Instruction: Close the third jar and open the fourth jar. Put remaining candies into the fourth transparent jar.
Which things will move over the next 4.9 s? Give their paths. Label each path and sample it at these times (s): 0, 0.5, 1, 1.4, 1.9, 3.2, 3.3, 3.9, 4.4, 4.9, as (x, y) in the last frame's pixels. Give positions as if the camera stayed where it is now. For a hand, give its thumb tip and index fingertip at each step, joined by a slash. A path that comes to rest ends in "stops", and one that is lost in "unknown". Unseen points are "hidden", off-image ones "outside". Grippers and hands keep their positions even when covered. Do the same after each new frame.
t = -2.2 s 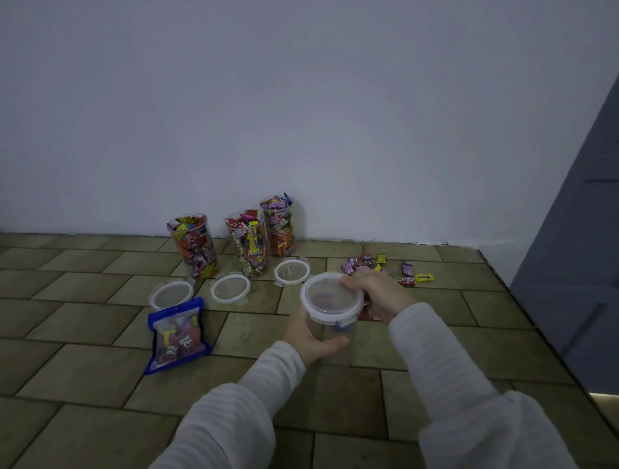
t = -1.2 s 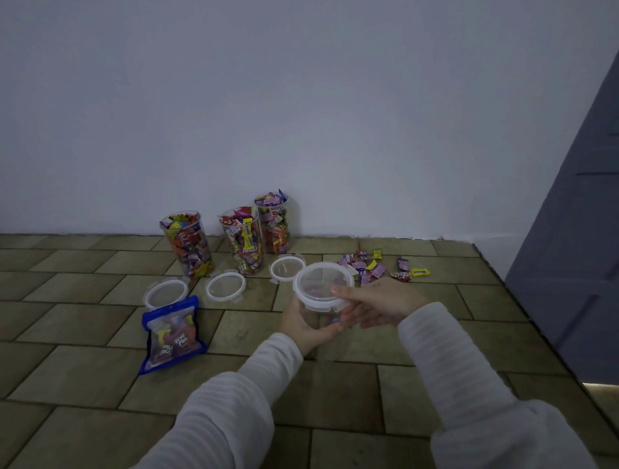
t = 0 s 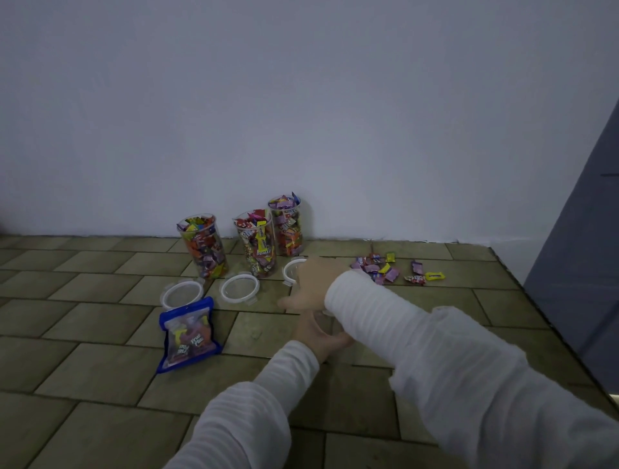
clear plastic jar: hidden hidden (339, 323) (342, 322) (343, 316) (369, 329) stops
round clear lid with white rim: hidden hidden (332, 296) (340, 286) (388, 269) (421, 340) stops

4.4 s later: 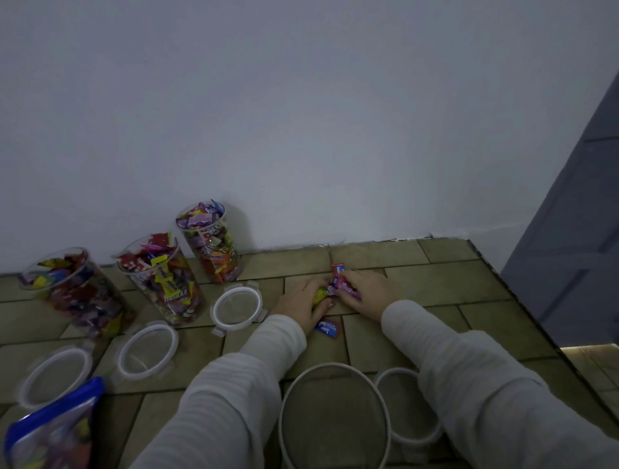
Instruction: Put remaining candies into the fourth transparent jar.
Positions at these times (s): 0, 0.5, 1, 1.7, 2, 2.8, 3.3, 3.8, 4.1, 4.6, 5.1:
handful of wrapped candies: (320, 296) (314, 305) (273, 284) (278, 347) (295, 367) outside outside outside outside hidden hidden
handful of wrapped candies: (343, 283) (351, 284) (379, 244) (371, 282) (374, 282) (351, 300) (341, 322) (330, 442) stops
small bunch of red and blue candies: (328, 329) (328, 329) (328, 329) (328, 329) (328, 329) (328, 329) (328, 329) (328, 329) (328, 329) (321, 325) (310, 320)
small bunch of purple and red candies: hidden hidden (339, 297) (339, 297) (339, 297) (339, 297) (339, 297) (339, 297) (339, 297) (330, 291) (324, 298)
left hand: (330, 296)/(327, 279) (324, 305)/(321, 296) (290, 273)/(289, 268) (300, 321)/(302, 309) (339, 344)/(319, 343) (275, 326)/(332, 355) (281, 326)/(327, 349) (303, 329)/(323, 342) (329, 343)/(323, 321) (327, 327)/(326, 311) (314, 326)/(316, 315)
right hand: (334, 289)/(339, 274) (339, 287)/(345, 282) (377, 233)/(374, 261) (377, 275)/(365, 315) (381, 272)/(369, 311) (339, 316)/(345, 330) (342, 374)/(334, 335) (369, 286)/(362, 282) (358, 297)/(358, 281) (325, 292)/(324, 271) (323, 293)/(330, 289)

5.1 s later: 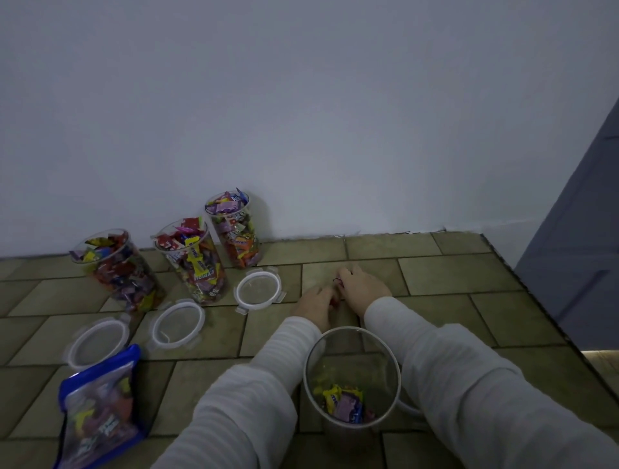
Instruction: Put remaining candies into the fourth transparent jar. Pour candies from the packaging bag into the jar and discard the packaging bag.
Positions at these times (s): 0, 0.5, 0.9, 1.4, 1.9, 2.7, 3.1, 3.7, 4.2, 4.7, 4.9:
blue candy pouch with clear front: (100, 411) (100, 411) (100, 411) (100, 411) (100, 411) (100, 411) (100, 411) (100, 411) (100, 411) (110, 409) (119, 403)
small bunch of red and blue candies: (326, 303) (315, 296) (324, 281) (320, 315) (326, 350) (352, 427) (352, 427) (352, 427) hidden hidden hidden
small bunch of purple and red candies: (339, 283) (372, 265) (386, 252) (383, 282) (392, 277) (368, 316) (371, 355) (359, 434) hidden hidden hidden
left hand: (329, 309)/(332, 300) (321, 291)/(325, 295) (315, 260)/(325, 254) (315, 295)/(322, 296) (323, 332)/(320, 318) (293, 302)/(344, 324) (297, 305)/(346, 333) (295, 306)/(345, 331) (249, 335)/(268, 340) (70, 390)/(71, 386) (70, 391)/(63, 386)
right hand: (339, 279)/(345, 276) (370, 253)/(364, 269) (385, 228)/(364, 244) (382, 253)/(362, 266) (391, 251)/(370, 259) (357, 292)/(346, 295) (355, 329)/(347, 323) (350, 353)/(315, 337) (248, 364)/(217, 360) (146, 377)/(145, 372) (131, 372)/(135, 367)

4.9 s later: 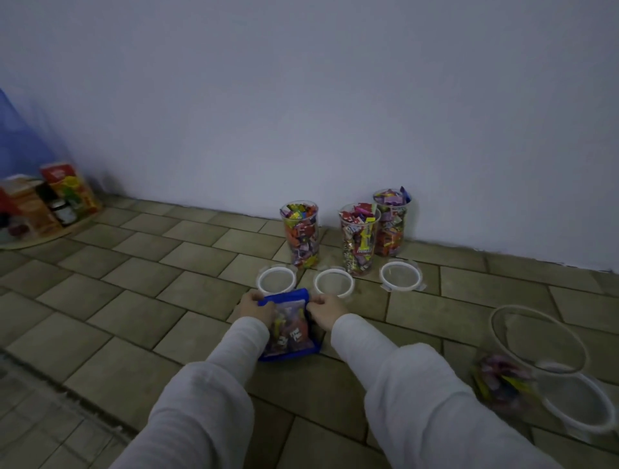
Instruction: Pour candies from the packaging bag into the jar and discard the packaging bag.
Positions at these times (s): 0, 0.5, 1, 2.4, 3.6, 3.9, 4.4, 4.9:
blue candy pouch with clear front: (288, 326) (304, 316) (379, 321) (408, 328) (405, 333) (412, 288) (472, 290) (485, 282)
left hand: (271, 303)/(265, 299) (284, 284)/(275, 274) (373, 290)/(374, 299) (390, 313)/(388, 320) (378, 301)/(383, 295) (392, 302)/(405, 319) (414, 271)/(416, 276) (418, 242)/(429, 245)
right hand: (308, 305)/(305, 304) (322, 282)/(320, 291) (391, 285)/(397, 285) (418, 327)/(423, 346) (427, 295)/(409, 276) (441, 257)/(415, 237) (545, 261)/(517, 253) (552, 285)/(540, 270)

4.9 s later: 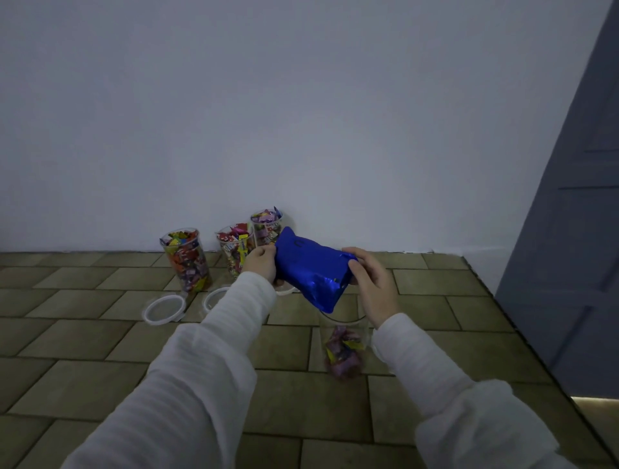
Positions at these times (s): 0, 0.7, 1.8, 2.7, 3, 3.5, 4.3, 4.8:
blue candy pouch with clear front: (312, 269) (307, 267) (327, 258) (327, 256) (330, 250) (318, 253) outside outside
left hand: (270, 248)/(281, 249) (260, 244)/(271, 246) (296, 213)/(305, 222) (304, 239)/(305, 222) (287, 253)/(289, 245) (285, 260)/(283, 248) outside outside
right hand: (351, 262)/(340, 252) (349, 267)/(341, 253) (362, 291)/(356, 300) (357, 286)/(359, 283) (401, 243)/(351, 254) (352, 242)/(358, 245) (38, 394)/(51, 368) outside

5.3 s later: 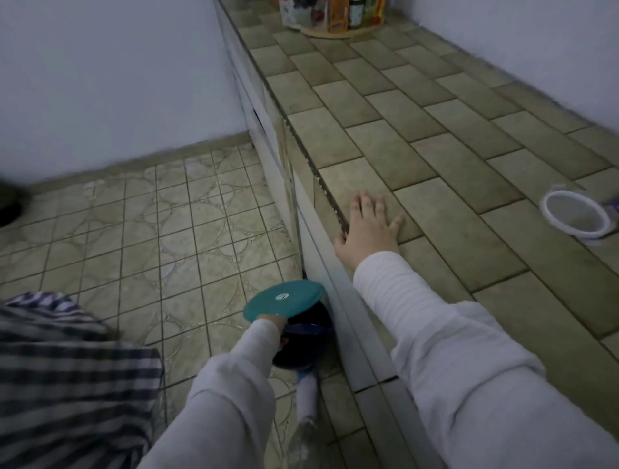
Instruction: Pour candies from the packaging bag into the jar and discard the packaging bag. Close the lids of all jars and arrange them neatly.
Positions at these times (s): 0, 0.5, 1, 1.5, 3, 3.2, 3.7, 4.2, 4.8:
blue candy pouch with clear front: (303, 331) (297, 327) (298, 352) hidden hidden hidden hidden hidden hidden
left hand: (282, 324)/(279, 327) (292, 328)/(290, 322) (300, 252)/(303, 245) outside outside outside outside outside outside
right hand: (341, 230)/(357, 190) (343, 230)/(357, 189) (347, 224)/(362, 196) outside outside unknown

